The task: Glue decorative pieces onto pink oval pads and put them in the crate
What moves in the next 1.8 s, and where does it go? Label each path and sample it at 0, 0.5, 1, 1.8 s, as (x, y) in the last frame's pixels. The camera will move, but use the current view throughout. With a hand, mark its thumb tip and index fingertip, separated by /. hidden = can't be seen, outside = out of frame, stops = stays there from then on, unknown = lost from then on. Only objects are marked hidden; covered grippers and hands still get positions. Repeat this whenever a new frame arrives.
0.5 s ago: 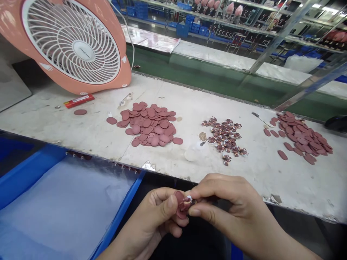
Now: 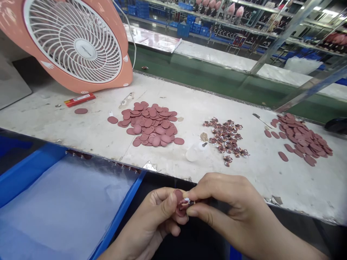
pink oval pad: (179, 201) (179, 210) (179, 208) (176, 202)
small red and white decorative piece: (186, 203) (185, 217) (186, 216) (184, 205)
left hand: (179, 193)/(186, 208) (180, 201)/(186, 212) (180, 203)/(186, 213) (177, 193)/(184, 203)
right hand: (189, 209)/(185, 208) (189, 221)/(185, 219) (190, 218)/(189, 216) (192, 213)/(187, 191)

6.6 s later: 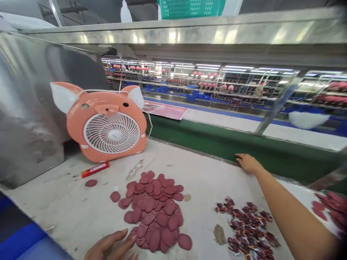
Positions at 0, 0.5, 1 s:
pink oval pad: (115, 196) (119, 195) outside
right hand: (233, 152)/(234, 149) (253, 197)/(252, 193) outside

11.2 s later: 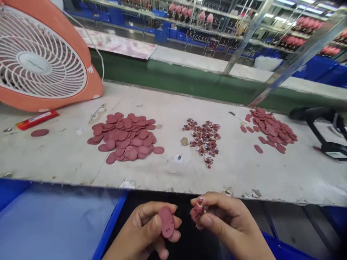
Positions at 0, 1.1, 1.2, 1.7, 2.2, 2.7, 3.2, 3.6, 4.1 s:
pink oval pad: hidden (161, 227) (162, 226) (160, 222) (158, 225) (155, 229) (154, 229) (156, 226) (157, 224)
small red and white decorative piece: (197, 210) (168, 228) (168, 226) (164, 225) (161, 228) (158, 233) (156, 234) (157, 231) (161, 228)
right hand: (200, 220)/(197, 207) (174, 233)/(164, 232) (173, 231)/(165, 230) (172, 228)/(166, 234) (173, 227)/(165, 238) (170, 232)/(161, 243) (167, 232)/(158, 242) (167, 230)/(161, 242) (170, 232)/(157, 227)

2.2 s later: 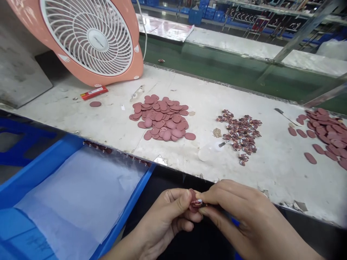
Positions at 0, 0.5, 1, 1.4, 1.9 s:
right hand: (209, 206)/(201, 212) (206, 209)/(198, 215) (203, 208)/(194, 213) (203, 206)/(197, 214) (206, 209)/(195, 200)

